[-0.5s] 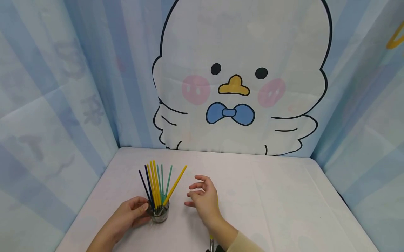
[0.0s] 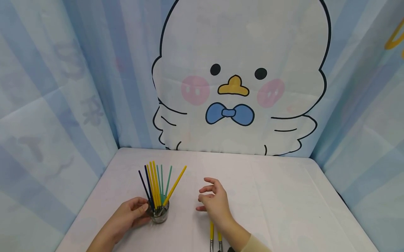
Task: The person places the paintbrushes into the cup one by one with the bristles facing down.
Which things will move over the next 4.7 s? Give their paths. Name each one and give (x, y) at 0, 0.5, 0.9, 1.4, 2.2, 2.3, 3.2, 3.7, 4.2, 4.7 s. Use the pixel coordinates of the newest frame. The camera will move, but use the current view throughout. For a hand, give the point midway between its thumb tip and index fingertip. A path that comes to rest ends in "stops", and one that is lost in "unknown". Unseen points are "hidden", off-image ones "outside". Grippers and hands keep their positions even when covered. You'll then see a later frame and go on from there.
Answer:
yellow paintbrush with pale flat bristles: (220, 235) (220, 235) (220, 235) (220, 235) (220, 235) (220, 235) (222, 227) (220, 224) (210, 219) (197, 208)
right hand: (203, 186) (211, 190) (218, 194) (221, 199) (218, 207) (218, 207) (221, 207) (218, 203) (210, 194) (204, 185)

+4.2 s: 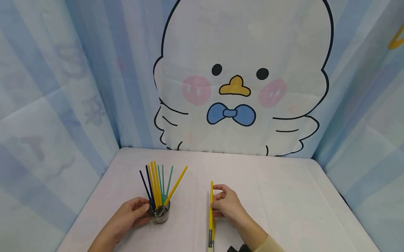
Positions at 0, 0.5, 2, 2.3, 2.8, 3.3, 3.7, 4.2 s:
yellow paintbrush with pale flat bristles: (211, 220) (197, 209) (178, 190) (176, 192) (175, 192) stops
right hand: (211, 194) (205, 185) (188, 178) (185, 179) (183, 181) (182, 182) (185, 184) (188, 187)

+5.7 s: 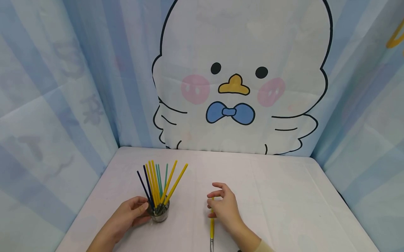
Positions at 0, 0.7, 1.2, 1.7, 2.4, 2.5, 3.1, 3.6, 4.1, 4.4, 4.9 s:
yellow paintbrush with thin brown tip: (212, 228) (212, 228) (212, 228) (212, 228) (213, 228) (214, 228) (216, 229) (211, 226) (201, 218) (193, 213) (186, 204)
right hand: (211, 190) (217, 194) (216, 198) (214, 201) (212, 203) (213, 203) (215, 203) (211, 200) (207, 191) (207, 185) (204, 179)

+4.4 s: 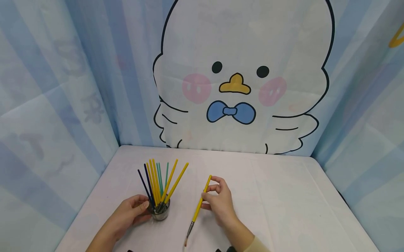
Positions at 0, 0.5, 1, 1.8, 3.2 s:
yellow paintbrush with thin brown tip: (197, 211) (190, 202) (186, 191) (178, 190) (176, 193)
right hand: (207, 184) (205, 178) (202, 172) (192, 175) (184, 180)

